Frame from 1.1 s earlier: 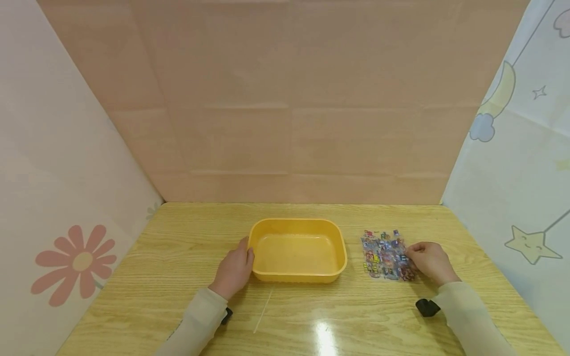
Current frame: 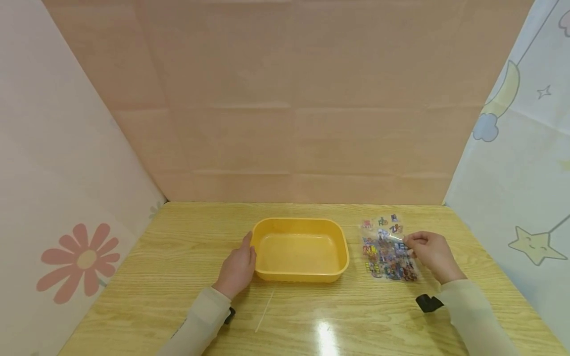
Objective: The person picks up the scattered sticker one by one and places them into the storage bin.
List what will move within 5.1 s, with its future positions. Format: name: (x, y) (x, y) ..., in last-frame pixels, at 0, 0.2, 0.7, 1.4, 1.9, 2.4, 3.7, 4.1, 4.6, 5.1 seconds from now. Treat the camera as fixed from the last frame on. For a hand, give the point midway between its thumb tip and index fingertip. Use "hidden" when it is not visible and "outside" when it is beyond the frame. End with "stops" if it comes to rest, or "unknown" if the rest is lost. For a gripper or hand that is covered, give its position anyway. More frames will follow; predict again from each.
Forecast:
clear sticker sheet with cartoon figures: (384, 239) (382, 234) (377, 227) (367, 226) (352, 229) (338, 234) (312, 248) (309, 251) (303, 250) (302, 252)
right hand: (413, 241) (412, 237) (409, 233) (398, 231) (382, 233) (364, 233) (333, 247) (332, 252) (328, 248) (324, 250)

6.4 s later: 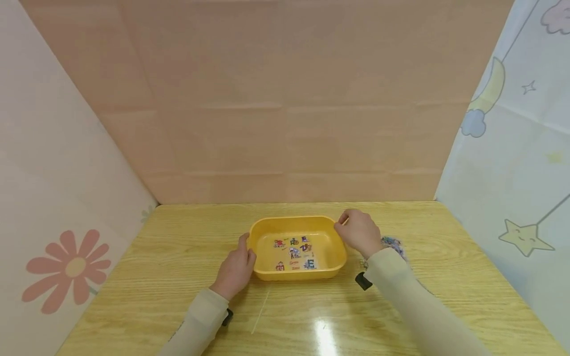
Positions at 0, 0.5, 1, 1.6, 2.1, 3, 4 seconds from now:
right hand: (343, 228) (384, 241) (402, 258) (402, 260) (403, 259) (398, 267) (401, 271)

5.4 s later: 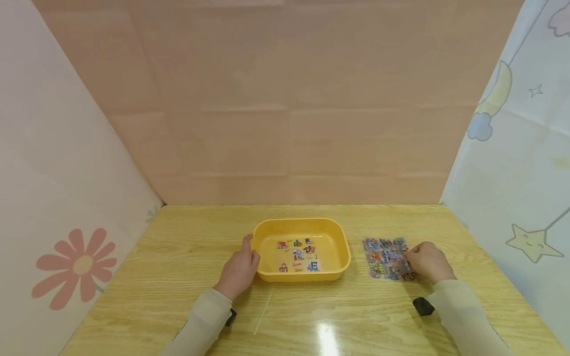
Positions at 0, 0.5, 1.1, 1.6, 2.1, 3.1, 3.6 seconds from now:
clear sticker sheet with cartoon figures: (388, 258) (388, 258) (388, 257) (390, 254) (388, 244) (368, 221) (339, 218)
right hand: (418, 264) (419, 262) (419, 259) (419, 255) (416, 237) (394, 219) (367, 216)

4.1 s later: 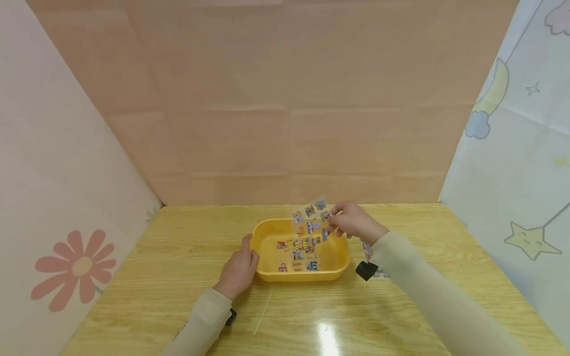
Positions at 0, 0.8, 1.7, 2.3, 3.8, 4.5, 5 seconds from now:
clear sticker sheet with cartoon figures: hidden (301, 241) (298, 248) (299, 252) stops

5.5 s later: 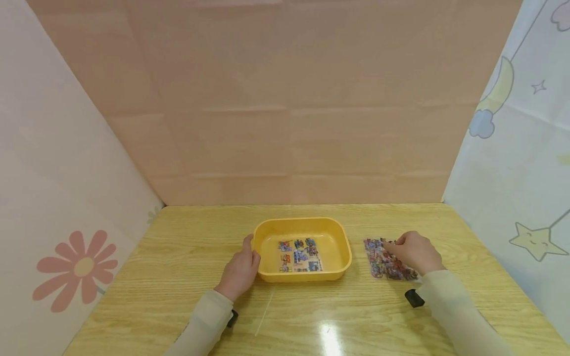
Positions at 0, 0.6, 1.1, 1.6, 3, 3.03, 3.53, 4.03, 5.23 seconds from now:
right hand: (397, 256) (407, 262) (409, 267) (411, 266) (408, 267) (408, 267) (409, 265) (411, 263) (417, 247)

